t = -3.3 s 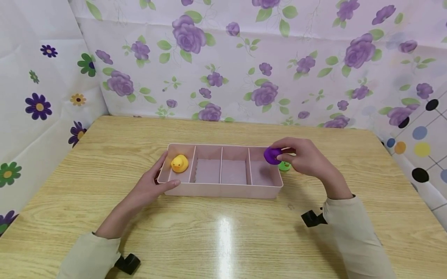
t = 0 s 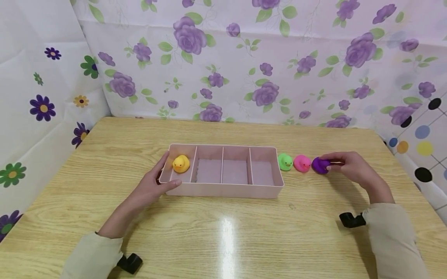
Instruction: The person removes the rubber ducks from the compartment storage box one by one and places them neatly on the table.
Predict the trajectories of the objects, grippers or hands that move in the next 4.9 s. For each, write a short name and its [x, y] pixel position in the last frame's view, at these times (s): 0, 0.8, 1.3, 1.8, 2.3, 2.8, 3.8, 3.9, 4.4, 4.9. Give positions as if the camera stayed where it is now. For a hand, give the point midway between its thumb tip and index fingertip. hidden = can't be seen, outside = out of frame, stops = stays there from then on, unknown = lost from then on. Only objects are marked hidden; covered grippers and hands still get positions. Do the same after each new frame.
right hand: [319, 162] [318, 153] [298, 151] [275, 153] [257, 149] [237, 149] [198, 148] [194, 148] [171, 155] [170, 161]

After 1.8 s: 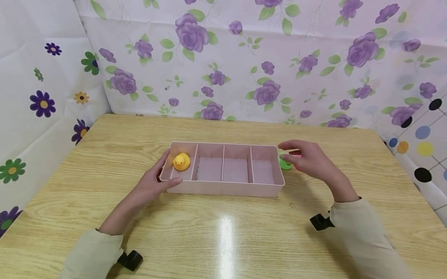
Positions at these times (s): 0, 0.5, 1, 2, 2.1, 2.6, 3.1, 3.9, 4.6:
right hand: [276, 152] [258, 148] [239, 148] [199, 146] [195, 147] [172, 153] [171, 159] stops

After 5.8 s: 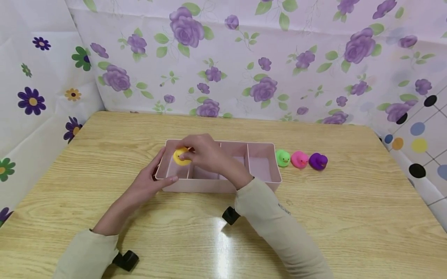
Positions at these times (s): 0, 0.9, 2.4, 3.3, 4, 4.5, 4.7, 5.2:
yellow rubber duck: [182, 157] [198, 160] [223, 158] [243, 154] [261, 151] [274, 149] [279, 149] [291, 149]
right hand: [176, 153] [192, 159] [219, 155] [239, 151] [256, 148] [269, 145] [275, 145] [287, 145]

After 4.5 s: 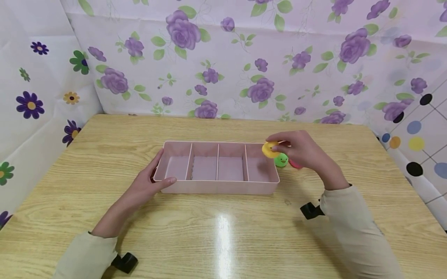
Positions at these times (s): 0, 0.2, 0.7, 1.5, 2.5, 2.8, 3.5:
yellow rubber duck: [271, 150] [277, 149] [288, 149] [314, 147] [335, 154] [335, 158] [335, 163]
right hand: [266, 146] [272, 145] [284, 145] [308, 142] [331, 149] [331, 153] [330, 159]

